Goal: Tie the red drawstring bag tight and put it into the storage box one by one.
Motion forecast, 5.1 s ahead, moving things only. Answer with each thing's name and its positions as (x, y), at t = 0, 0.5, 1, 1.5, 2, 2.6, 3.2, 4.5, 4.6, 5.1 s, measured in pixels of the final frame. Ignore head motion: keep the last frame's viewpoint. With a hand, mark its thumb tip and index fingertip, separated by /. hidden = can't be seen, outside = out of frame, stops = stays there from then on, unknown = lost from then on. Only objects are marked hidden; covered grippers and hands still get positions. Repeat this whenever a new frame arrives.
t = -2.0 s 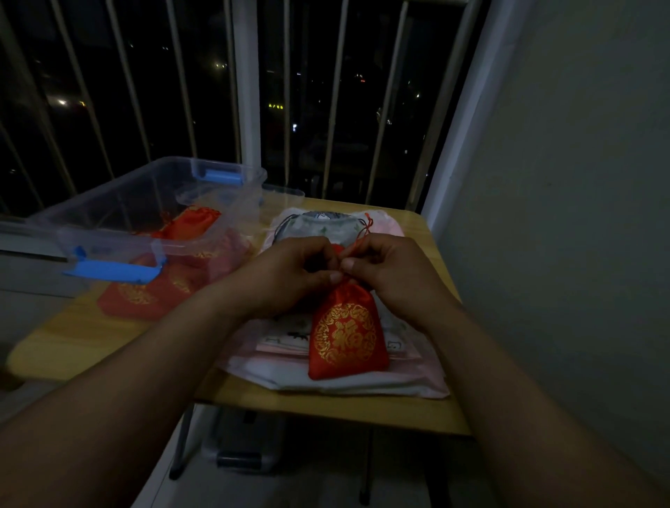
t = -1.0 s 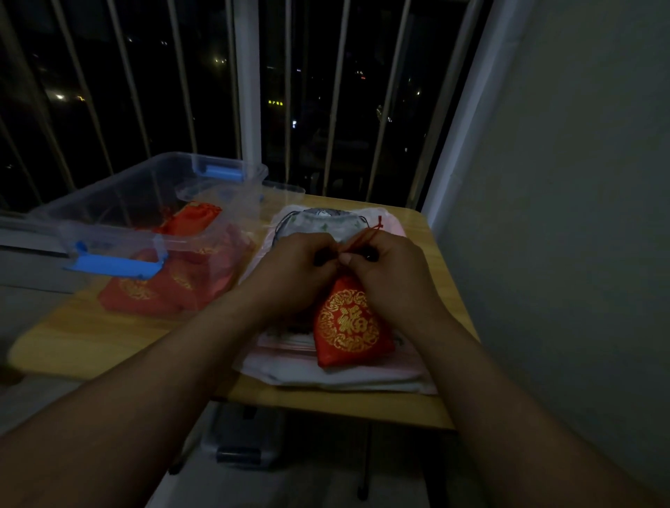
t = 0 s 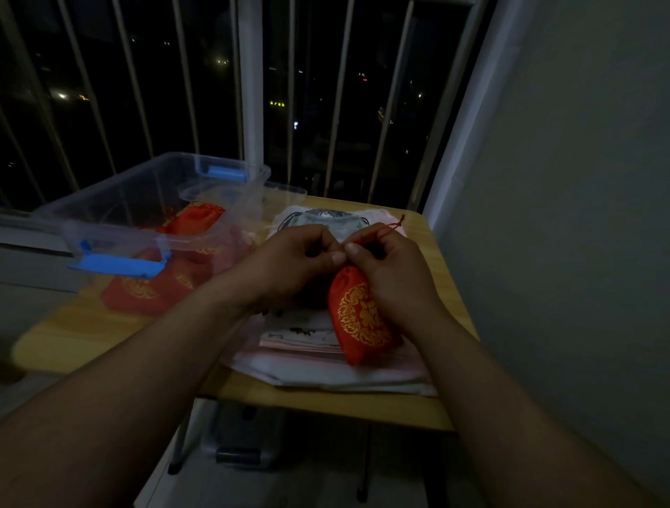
red drawstring pouch with gold emblem: (360, 312) (361, 294) (356, 291) (333, 264) (278, 160) (175, 178) (198, 214) stops
red drawstring pouch with gold emblem: hidden hidden hidden hidden (329, 271) (329, 271) (331, 272) (353, 281) stops
left hand: (341, 253)/(339, 259) (337, 245)/(329, 254) (344, 230)/(349, 258) (321, 231)/(328, 236) (285, 244)/(299, 234) (288, 238)/(299, 225) (319, 266)/(302, 247) (338, 235)/(334, 255) (340, 238)/(334, 255) (322, 224)/(321, 252)
right hand: (351, 241)/(344, 241) (375, 232)/(371, 235) (376, 229)/(371, 231) (350, 248)/(345, 258) (298, 146)/(293, 141) (288, 161)/(280, 178) (354, 260)/(355, 277) (350, 250)/(341, 236) (351, 252)/(343, 245) (386, 232)/(389, 258)

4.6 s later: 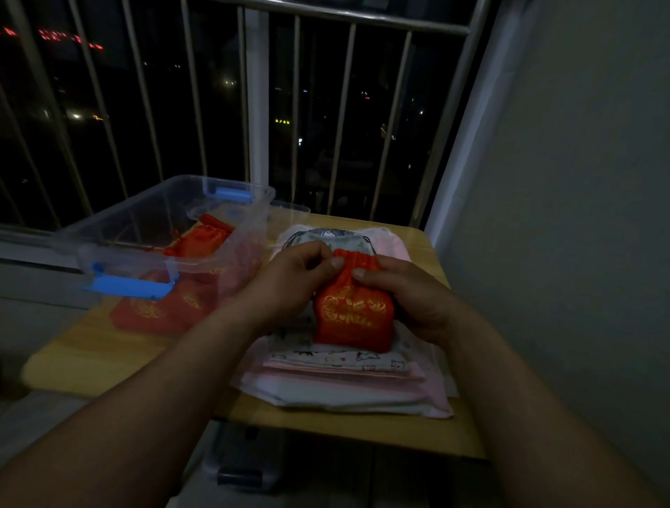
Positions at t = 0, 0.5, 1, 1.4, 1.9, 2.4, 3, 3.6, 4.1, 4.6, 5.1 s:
red drawstring pouch with gold emblem: (354, 304) (353, 302) (352, 301) (352, 303) (352, 308) (362, 323) (352, 318) (356, 310) (338, 313) (330, 313) (331, 311)
left hand: (341, 259)/(336, 275) (324, 245)/(324, 272) (304, 235)/(310, 260) (294, 241)/(298, 252) (301, 245)/(303, 245) (379, 281)/(364, 301) (354, 255)/(347, 285) (356, 249)/(343, 272) (320, 229)/(328, 247) (343, 230)/(353, 250) (330, 226)/(341, 243)
right hand: (353, 272)/(344, 265) (387, 253)/(389, 279) (404, 270)/(388, 267) (419, 263)/(411, 260) (420, 254)/(419, 251) (380, 231)/(371, 235) (350, 285)/(349, 290) (358, 273)/(350, 281) (349, 278)/(342, 282) (339, 290)/(334, 295) (342, 288)/(343, 291)

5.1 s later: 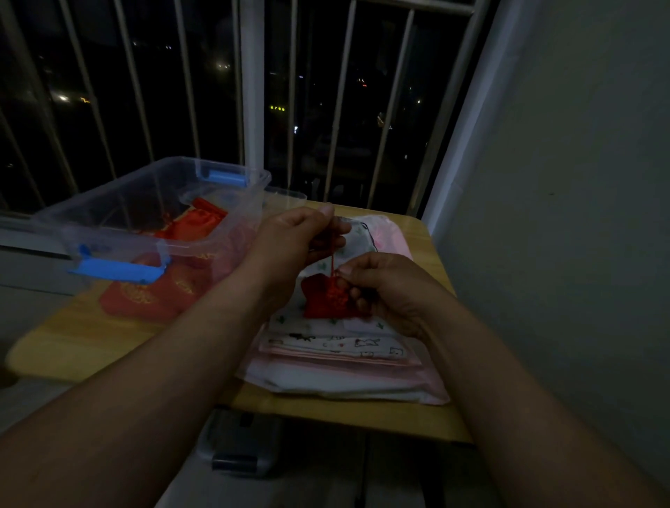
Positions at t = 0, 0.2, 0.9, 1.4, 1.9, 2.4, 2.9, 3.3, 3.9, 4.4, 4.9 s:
red drawstring pouch with gold emblem: (329, 296) (324, 297) (339, 298) (339, 297) (333, 300) (337, 299) (339, 300) (335, 295) (339, 287) (347, 283) (351, 279)
left hand: (328, 209)/(339, 227) (337, 215)/(349, 231) (344, 265)/(350, 251) (342, 262)/(335, 280) (337, 278)/(335, 282) (339, 276)/(335, 282) (342, 275)/(334, 276) (338, 265)/(340, 273) (338, 264)/(331, 271) (333, 265)/(327, 272) (353, 277)/(347, 246)
right hand: (339, 274)/(341, 277) (334, 274)/(329, 279) (350, 265)/(344, 271) (349, 267)/(344, 270) (346, 272)/(341, 272) (347, 270)/(343, 269) (345, 269)/(342, 270) (345, 264)/(341, 263) (355, 256)/(348, 261) (367, 258)/(358, 262) (374, 247)/(364, 255)

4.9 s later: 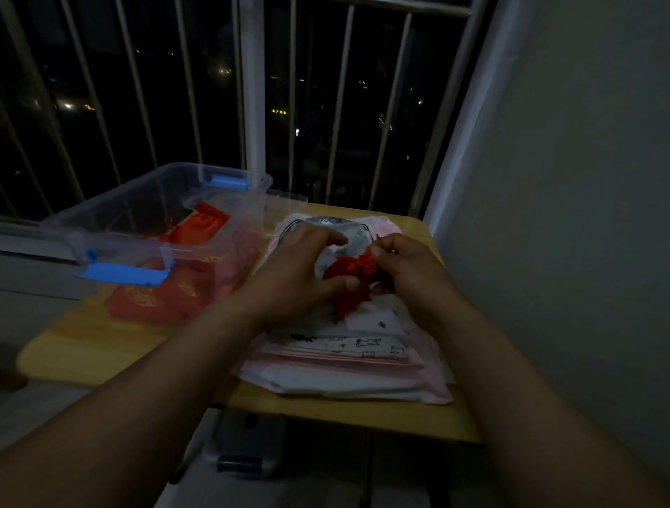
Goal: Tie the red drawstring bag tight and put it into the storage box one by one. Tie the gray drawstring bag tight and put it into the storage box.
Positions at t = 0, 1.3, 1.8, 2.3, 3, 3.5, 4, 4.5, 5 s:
red drawstring pouch with gold emblem: (353, 280) (282, 160) (160, 231) stops
translucent cactus-print drawstring bag: (340, 251) (340, 251) (340, 251) (340, 251) (341, 280) (347, 280) (350, 282) (326, 351) (331, 337)
left hand: (354, 278)/(348, 247) (307, 239)/(315, 240) (309, 261)/(305, 247) (302, 267)/(298, 262) (303, 261)/(289, 250) (312, 242)/(304, 264) (312, 249)/(326, 262) (323, 256)/(337, 257) (305, 242)/(316, 246)
right hand: (375, 248)/(365, 256) (299, 158)/(292, 167) (236, 172)/(235, 202) (370, 254)/(372, 275) (369, 271)/(368, 275) (392, 276)/(377, 270) (375, 276)/(356, 273) (373, 264)/(355, 267) (421, 239)/(422, 263)

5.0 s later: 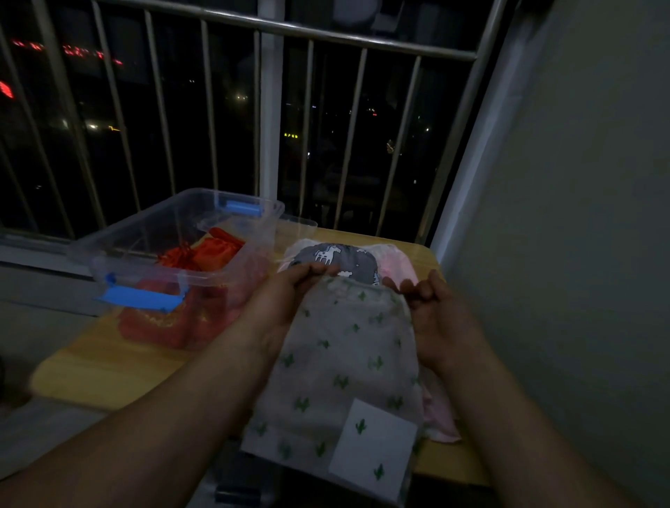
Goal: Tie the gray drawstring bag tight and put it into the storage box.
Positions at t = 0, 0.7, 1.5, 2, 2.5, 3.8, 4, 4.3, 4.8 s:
translucent cactus-print drawstring bag: (341, 379) (349, 417) (352, 410) (346, 417) (337, 409) (355, 416) (354, 418) (347, 413) (349, 403)
left hand: (313, 271)/(324, 276) (365, 300)/(364, 317) (348, 275)/(349, 291) (330, 242)/(345, 256) (360, 291)/(356, 294) (358, 314)/(344, 323) (353, 315)/(339, 321) (350, 309)/(349, 320) (354, 295)/(346, 310)
right hand: (428, 271)/(428, 296) (394, 246)/(369, 264) (351, 311)/(344, 313) (336, 320)/(333, 326) (360, 314)/(350, 313) (359, 304)/(359, 304) (355, 306)/(354, 308) (353, 302)/(348, 304) (359, 298)/(353, 300)

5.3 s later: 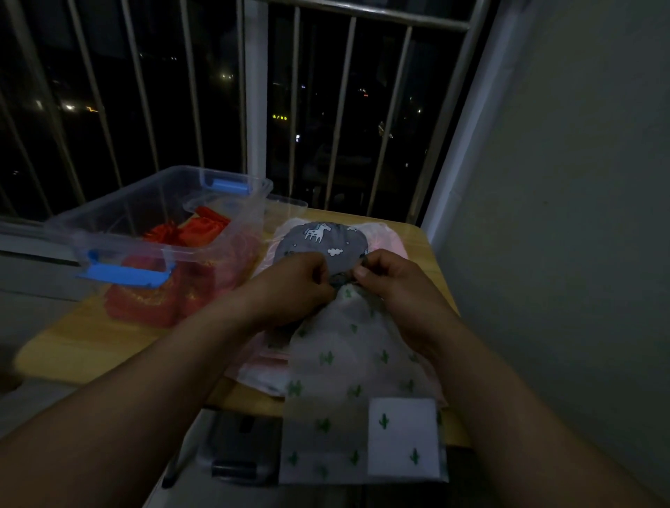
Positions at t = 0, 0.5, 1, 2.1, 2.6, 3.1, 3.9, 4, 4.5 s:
translucent cactus-print drawstring bag: (355, 381) (344, 367) (358, 334) (346, 256) (316, 185) (180, 217) stops
gray unicorn-print drawstring bag: (327, 247) (327, 247) (327, 247) (327, 247) (327, 247) (327, 247) (327, 247) (327, 247) (342, 284)
left hand: (330, 285)/(322, 286) (322, 269)/(323, 262) (335, 244)/(332, 266) (310, 260)/(315, 234) (281, 239)/(284, 226) (278, 249)/(283, 247) (289, 266)/(290, 265) (290, 264)/(290, 258) (301, 270)/(304, 265)
right hand: (354, 270)/(352, 277) (361, 276)/(361, 276) (378, 279)/(366, 278) (396, 243)/(370, 253) (330, 173)/(319, 183) (261, 138)/(278, 166) (364, 275)/(356, 268) (362, 275)/(357, 268) (379, 254)/(359, 260)

